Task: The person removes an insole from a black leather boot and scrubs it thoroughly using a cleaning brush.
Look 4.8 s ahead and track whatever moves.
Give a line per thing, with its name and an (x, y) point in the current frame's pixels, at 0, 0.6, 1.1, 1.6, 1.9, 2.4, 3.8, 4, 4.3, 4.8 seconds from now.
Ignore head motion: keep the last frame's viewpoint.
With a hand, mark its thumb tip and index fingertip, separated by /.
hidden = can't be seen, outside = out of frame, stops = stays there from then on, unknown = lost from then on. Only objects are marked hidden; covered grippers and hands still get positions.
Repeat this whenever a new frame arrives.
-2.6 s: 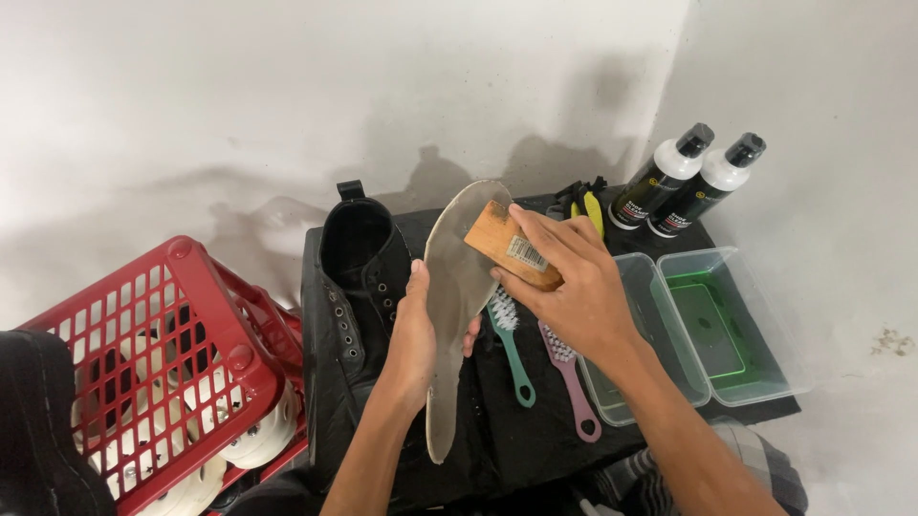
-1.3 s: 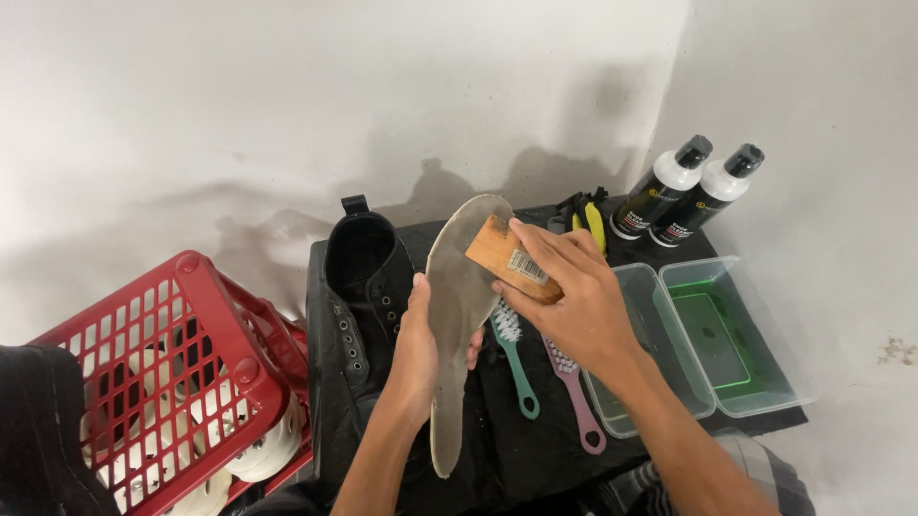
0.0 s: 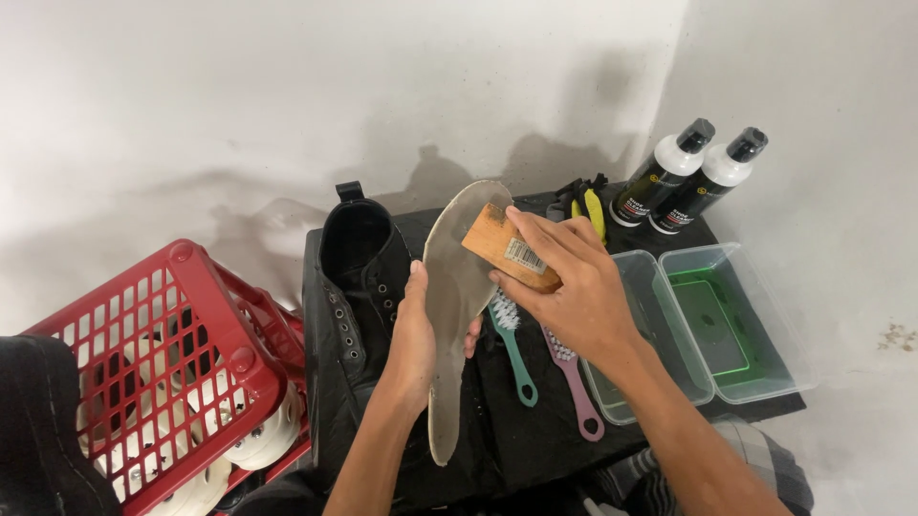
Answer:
left hand: (417, 257)/(485, 304) (420, 255)/(494, 298) (442, 241)/(475, 283) (422, 247)/(490, 286) (420, 254)/(493, 296) (418, 256)/(491, 293) (414, 250)/(496, 291) (414, 251)/(496, 290) (417, 250)/(498, 288) (419, 258)/(492, 279)

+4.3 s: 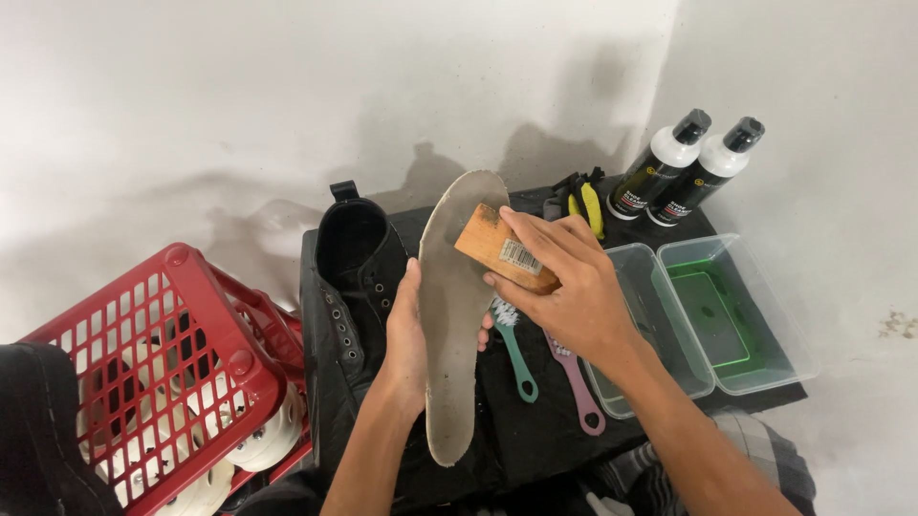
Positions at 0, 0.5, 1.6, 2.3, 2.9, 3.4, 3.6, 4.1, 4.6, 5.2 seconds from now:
grey-beige shoe insole: (450, 317) (451, 319) (451, 319) (449, 318) (450, 319) (452, 317) (450, 322) (453, 319) (456, 318) (458, 336)
wooden cleaning brush: (506, 249) (507, 249) (507, 249) (507, 250) (507, 251) (534, 230) (498, 290) (496, 276) (515, 229) (486, 279)
left hand: (411, 248)/(494, 285) (413, 256)/(487, 276) (413, 252)/(487, 276) (414, 254)/(487, 276) (415, 254)/(486, 281) (416, 258)/(490, 287) (416, 258)/(484, 288) (417, 260)/(484, 293) (427, 254)/(493, 288) (419, 271)/(490, 313)
right hand: (490, 270)/(502, 211) (490, 277)/(505, 209) (491, 275)/(506, 210) (491, 277)/(506, 212) (492, 280)/(507, 211) (522, 250)/(539, 192) (490, 322)/(481, 253) (490, 310)/(483, 240) (502, 254)/(519, 188) (476, 312)/(469, 245)

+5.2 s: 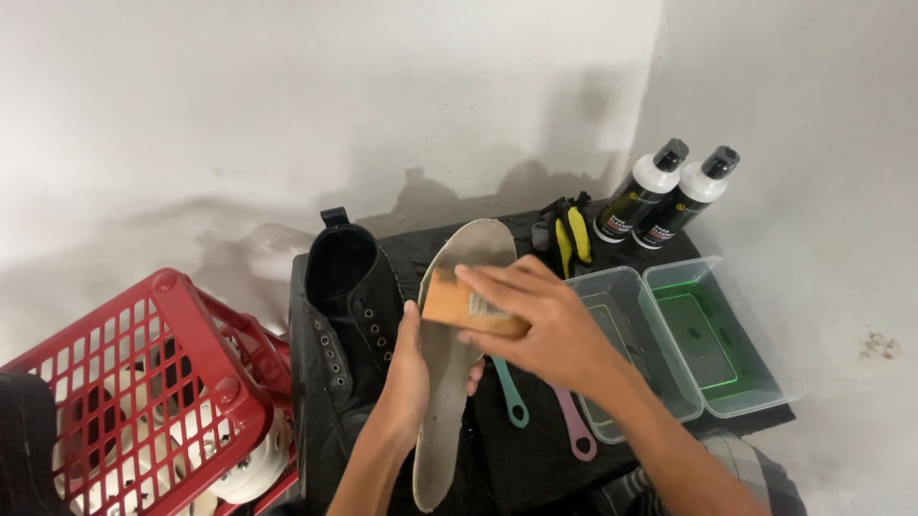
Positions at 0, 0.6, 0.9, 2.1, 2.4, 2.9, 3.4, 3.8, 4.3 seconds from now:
grey-beige shoe insole: (449, 363) (463, 365) (446, 360) (442, 336) (442, 346) (444, 320) (459, 343) (418, 306) (420, 312)
wooden cleaning brush: (476, 305) (510, 256) (532, 237) (478, 320) (481, 312) (469, 320) (494, 296) (477, 351) (717, 293)
left hand: (411, 297)/(480, 339) (432, 301)/(499, 354) (414, 297)/(484, 333) (383, 292)/(456, 274) (396, 290)/(475, 301) (385, 290)/(462, 273) (422, 297)/(489, 294) (364, 279)/(452, 274) (380, 292)/(447, 271)
right hand: (467, 338)/(460, 272) (493, 283)/(516, 220) (515, 254)/(543, 204) (467, 359)/(467, 286) (469, 346)/(474, 276) (450, 356)/(465, 282) (473, 322)/(494, 255) (466, 387)/(459, 304) (700, 313)/(726, 277)

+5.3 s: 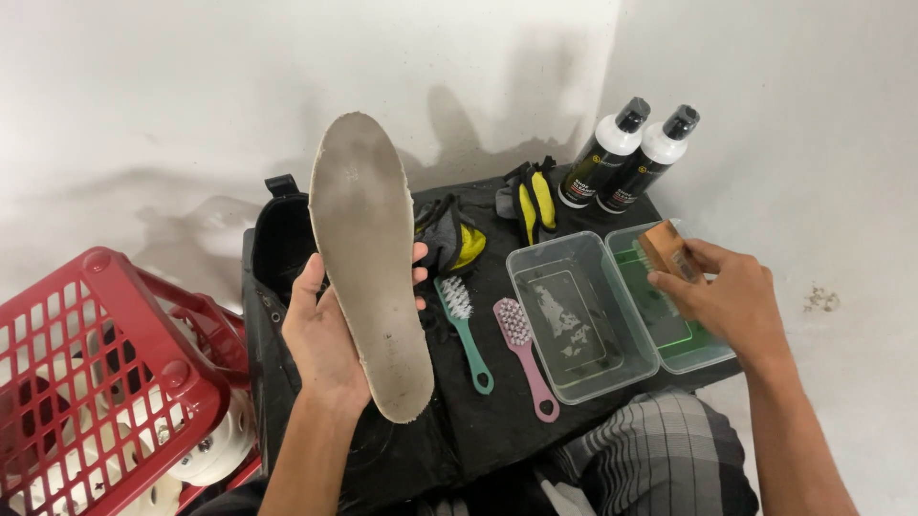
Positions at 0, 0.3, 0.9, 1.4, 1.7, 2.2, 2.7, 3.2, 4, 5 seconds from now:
grey-beige shoe insole: (370, 268) (370, 267) (370, 267) (372, 268) (378, 273) (384, 276) (366, 274) (362, 248) (366, 296) (346, 309)
wooden cleaning brush: (671, 257) (658, 270) (656, 270) (652, 273) (633, 264) (409, 258) (394, 316) (396, 346) (382, 342) (377, 359)
left hand: (320, 255)/(400, 236) (322, 256)/(402, 236) (321, 255)/(402, 236) (323, 256)/(404, 236) (330, 257)/(405, 234) (329, 247)/(392, 233) (301, 248)/(402, 244) (303, 240)/(394, 232) (295, 244)/(375, 238) (273, 243)/(372, 243)
right hand: (652, 278)/(684, 245) (647, 287)/(663, 255) (642, 288)/(663, 253) (638, 283)/(661, 258) (626, 274)/(629, 233) (408, 291)/(403, 230) (391, 355)/(373, 302) (389, 386)/(371, 322) (371, 371)/(367, 314) (375, 383)/(369, 326)

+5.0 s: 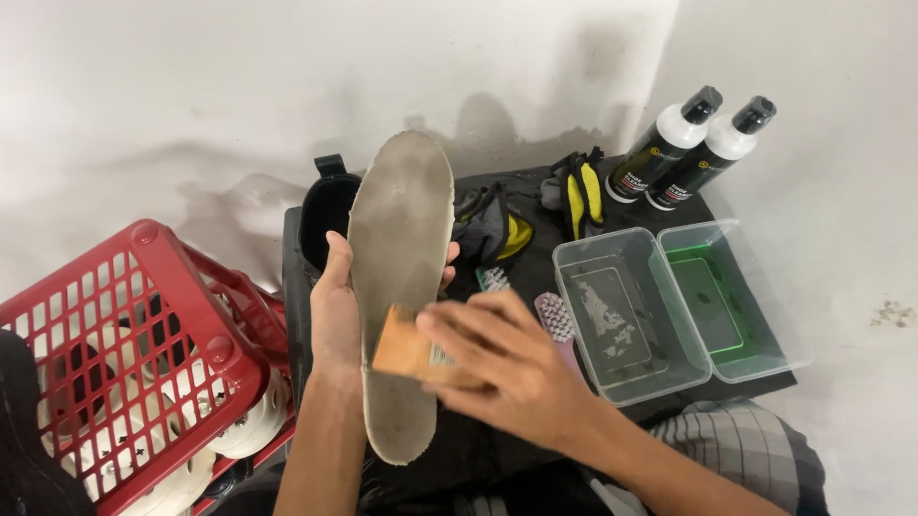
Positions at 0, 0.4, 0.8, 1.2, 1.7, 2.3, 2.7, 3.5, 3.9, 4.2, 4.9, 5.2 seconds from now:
grey-beige shoe insole: (397, 297) (426, 277) (429, 340) (440, 343) (428, 344) (407, 347) (408, 354) (421, 347) (433, 347) (434, 350) (439, 347) (437, 339)
wooden cleaning brush: (432, 351) (463, 266) (446, 295) (469, 250) (466, 251) (448, 319) (451, 320) (476, 231) (487, 227) (477, 240) (491, 226) (498, 221)
left hand: (328, 225)/(426, 230) (368, 226)/(440, 209) (358, 235)/(468, 235) (401, 239)/(486, 253) (394, 240)/(463, 269) (364, 233)/(441, 253) (371, 239)/(430, 260) (393, 234)/(463, 257) (415, 244)/(494, 260) (417, 240)/(487, 265) (423, 245)/(499, 261) (417, 241)/(491, 248)
right hand: (425, 375)/(429, 317) (451, 301)/(463, 232) (429, 330)/(441, 266) (457, 283)/(474, 215) (458, 279)/(461, 220) (437, 358)/(424, 304) (441, 355)/(422, 305) (460, 252)/(474, 199) (469, 247)/(491, 192) (455, 264)/(473, 210) (472, 247)/(495, 191) (479, 239)/(502, 184)

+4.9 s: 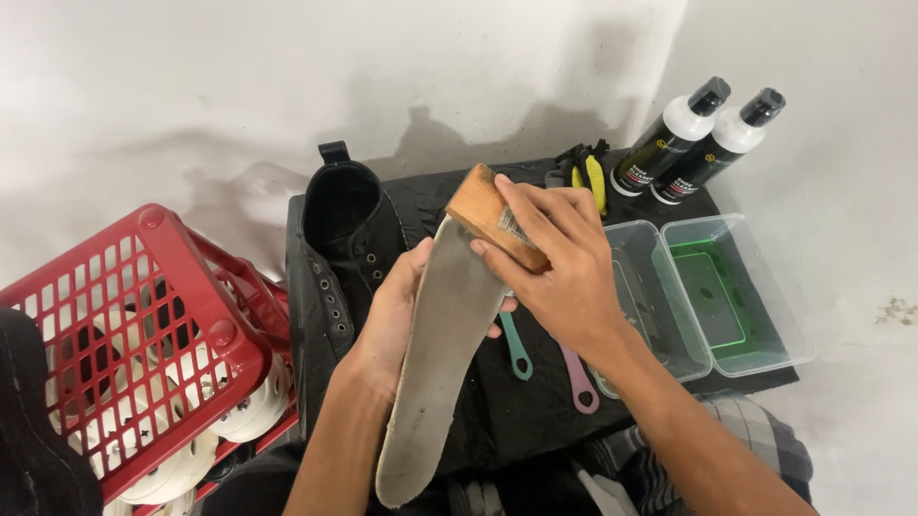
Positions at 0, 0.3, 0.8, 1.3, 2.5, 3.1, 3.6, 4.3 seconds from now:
grey-beige shoe insole: (443, 340) (442, 332) (441, 319) (407, 306) (388, 308) (391, 308) (400, 299) (391, 303)
wooden cleaning brush: (498, 219) (505, 214) (526, 196) (453, 311) (422, 347) (417, 361) (424, 334) (402, 407)
left hand: (429, 236)/(505, 255) (423, 232)/(498, 242) (419, 227)/(503, 246) (342, 215)/(454, 235) (325, 216)/(432, 228) (328, 215)/(435, 228) (331, 210)/(442, 227) (324, 216)/(413, 216)
right hand: (479, 240)/(503, 183) (486, 233)/(510, 176) (504, 215)/(534, 158) (435, 344)/(434, 278) (400, 378)/(416, 309) (390, 394)/(408, 324) (397, 361)/(419, 292) (391, 438)/(385, 372)

